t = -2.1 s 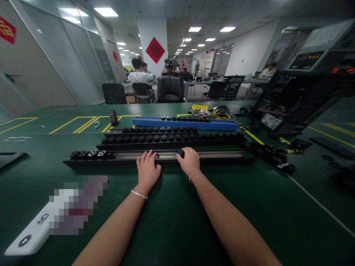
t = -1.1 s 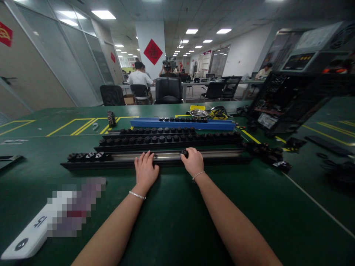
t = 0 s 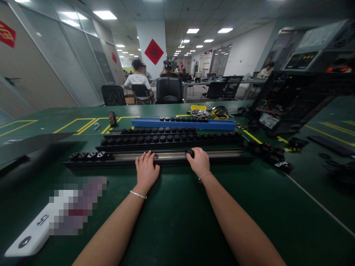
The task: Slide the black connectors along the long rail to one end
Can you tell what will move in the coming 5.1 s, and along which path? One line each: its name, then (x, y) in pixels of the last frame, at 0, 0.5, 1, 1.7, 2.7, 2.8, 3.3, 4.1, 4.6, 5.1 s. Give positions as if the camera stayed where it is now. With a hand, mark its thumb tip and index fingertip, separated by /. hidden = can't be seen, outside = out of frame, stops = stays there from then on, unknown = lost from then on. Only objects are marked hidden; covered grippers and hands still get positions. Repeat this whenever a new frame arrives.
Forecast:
black connector: (191, 153) (193, 153) (196, 153) (198, 153) (208, 153) (209, 153) (211, 153) (217, 153) (219, 153) (223, 154)
right hand: (189, 153)/(190, 152) (191, 153)/(191, 151) (194, 153)/(195, 151) (196, 153)/(197, 151) (206, 153)/(207, 151) (207, 153)/(207, 151) (206, 153)/(210, 153) (212, 153)/(215, 153) (216, 153)/(219, 152) (219, 152)/(221, 152)

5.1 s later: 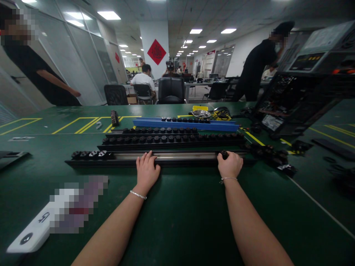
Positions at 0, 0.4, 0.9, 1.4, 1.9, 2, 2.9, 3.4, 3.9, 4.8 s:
black connector: (225, 155) (227, 155) (228, 155) (232, 155) (235, 155) (236, 155) (243, 155) (247, 155) (253, 155) (262, 155)
right hand: (220, 154)/(223, 153) (222, 154)/(225, 154) (224, 154)/(227, 154) (227, 154)/(230, 154) (230, 154)/(233, 154) (231, 154)/(234, 154) (239, 154)/(241, 154) (242, 154)/(245, 154) unknown

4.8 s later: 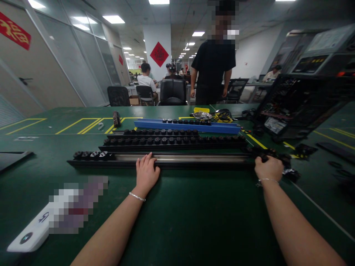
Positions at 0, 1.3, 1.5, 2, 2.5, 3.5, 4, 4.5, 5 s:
black connector: (112, 156) (105, 155) (104, 155) (105, 154) (109, 155) (114, 155) (120, 156) (122, 156) (125, 155)
left hand: (156, 166)/(157, 160) (124, 152)/(120, 148) (109, 154)/(98, 152) (111, 155)/(104, 156) (114, 155)/(108, 155) (119, 154)/(110, 153) (122, 155)/(114, 153) (125, 155)/(118, 153) (128, 155)/(120, 153)
right hand: (258, 158)/(261, 159) (226, 158)/(223, 153) stops

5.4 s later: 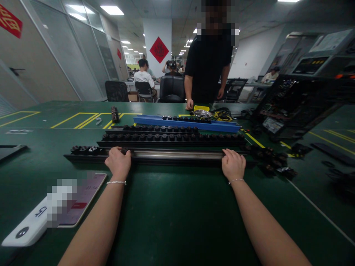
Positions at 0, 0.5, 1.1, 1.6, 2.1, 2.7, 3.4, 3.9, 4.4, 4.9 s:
black connector: (125, 151) (126, 151) (130, 152) (133, 152) (135, 152) (140, 152) (142, 153) (144, 153) (147, 153) (150, 153)
left hand: (128, 151)/(121, 148) (130, 151)/(123, 149) (133, 151)/(126, 149) (136, 151)/(131, 149) (138, 151)/(134, 150) (142, 151)/(138, 150) (144, 152)/(140, 150) (145, 154)/(141, 152) (148, 154)/(144, 152) (150, 154)/(146, 152)

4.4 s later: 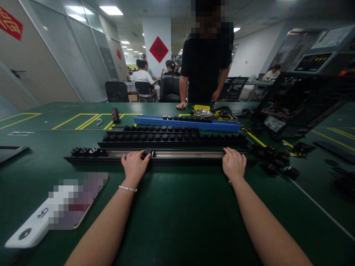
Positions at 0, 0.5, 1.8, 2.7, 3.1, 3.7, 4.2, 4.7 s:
black connector: (148, 153) (151, 153) (159, 153) (162, 153) (163, 153) (165, 152) (167, 152) (170, 152)
left hand: (149, 154)/(144, 153) (150, 154)/(147, 153) (155, 157)/(154, 153) (157, 158)/(158, 154) (157, 159)/(159, 155) (158, 161)/(161, 156) (159, 163)/(161, 154) (159, 164)/(160, 152)
right hand: (226, 155)/(223, 149) (227, 155)/(223, 149) (226, 155)/(223, 149) (208, 152)/(206, 146) (169, 155)/(169, 148) (163, 154)/(166, 147) (165, 154)/(168, 149) (168, 154)/(170, 149)

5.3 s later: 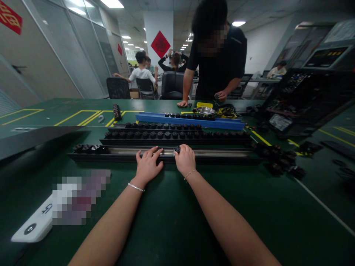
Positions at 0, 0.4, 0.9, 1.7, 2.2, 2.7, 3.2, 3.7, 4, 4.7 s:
black connector: (177, 150) (180, 150) (180, 150) (184, 150) (187, 150) (189, 150) (190, 149) (192, 149) (193, 149) (195, 149)
right hand: (176, 152)/(178, 147) (178, 152)/(180, 148) (179, 152)/(181, 147) (183, 152)/(184, 148) (186, 152)/(187, 148) (187, 152)/(189, 148) (188, 152)/(190, 148) (190, 152)/(191, 148) (191, 152)/(193, 148) (193, 152)/(195, 148)

